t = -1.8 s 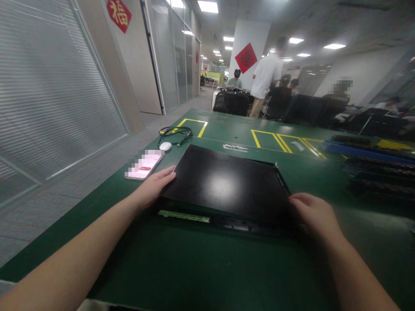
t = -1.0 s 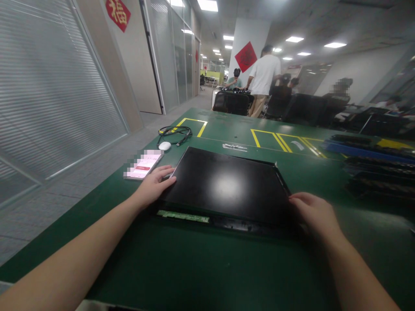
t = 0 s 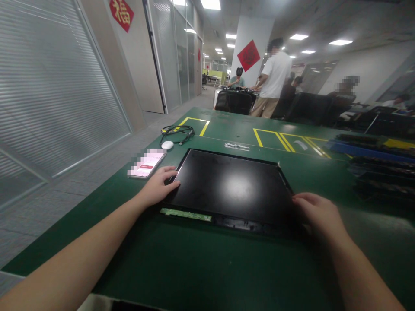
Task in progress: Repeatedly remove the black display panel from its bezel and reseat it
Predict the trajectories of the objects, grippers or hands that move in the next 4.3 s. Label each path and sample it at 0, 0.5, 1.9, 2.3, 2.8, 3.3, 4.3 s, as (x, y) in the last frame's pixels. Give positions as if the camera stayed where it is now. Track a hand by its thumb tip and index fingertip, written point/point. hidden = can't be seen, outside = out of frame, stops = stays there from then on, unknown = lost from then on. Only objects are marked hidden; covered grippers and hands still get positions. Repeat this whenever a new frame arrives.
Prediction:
left hand: (182, 182)/(180, 176) (182, 183)/(181, 177) (179, 205)/(190, 192) (181, 193)/(184, 183) (174, 182)/(178, 180) (170, 184)/(180, 181) (171, 183)/(180, 178)

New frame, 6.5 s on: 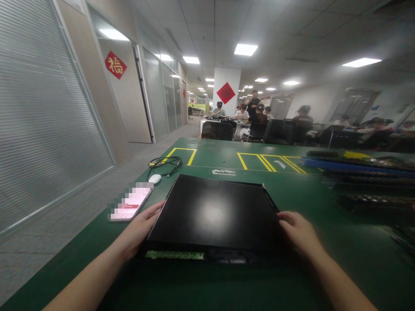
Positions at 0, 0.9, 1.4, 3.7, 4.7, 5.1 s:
black display panel: (219, 212) (218, 210) (218, 208) hidden (303, 196) (301, 196)
left hand: (169, 211)/(168, 201) (168, 206)/(173, 197) (172, 212)/(173, 195) (178, 233)/(181, 218) stops

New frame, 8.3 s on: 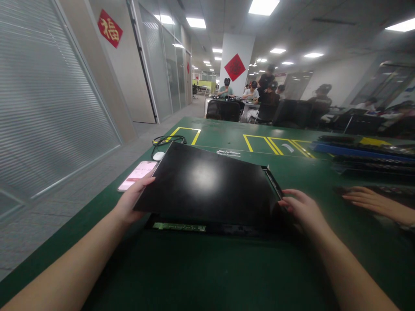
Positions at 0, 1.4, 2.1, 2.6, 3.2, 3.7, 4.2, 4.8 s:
black display panel: (213, 186) (220, 186) stops
left hand: (159, 178)/(166, 167) (171, 182)/(173, 174) (172, 182)/(175, 175) (173, 184)/(178, 174) (173, 186)/(175, 175) (173, 188)/(175, 176) stops

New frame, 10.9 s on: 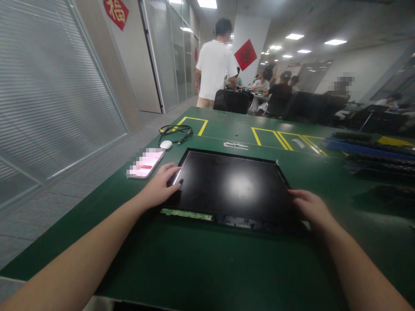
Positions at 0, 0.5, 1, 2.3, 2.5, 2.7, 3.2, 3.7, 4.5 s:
left hand: (182, 184)/(182, 171) (177, 205)/(188, 186) (176, 206)/(189, 190) (174, 183)/(179, 180) (173, 184)/(180, 181) (173, 183)/(179, 181) (174, 183)/(176, 180) (173, 180)/(180, 178) (175, 175)/(174, 165)

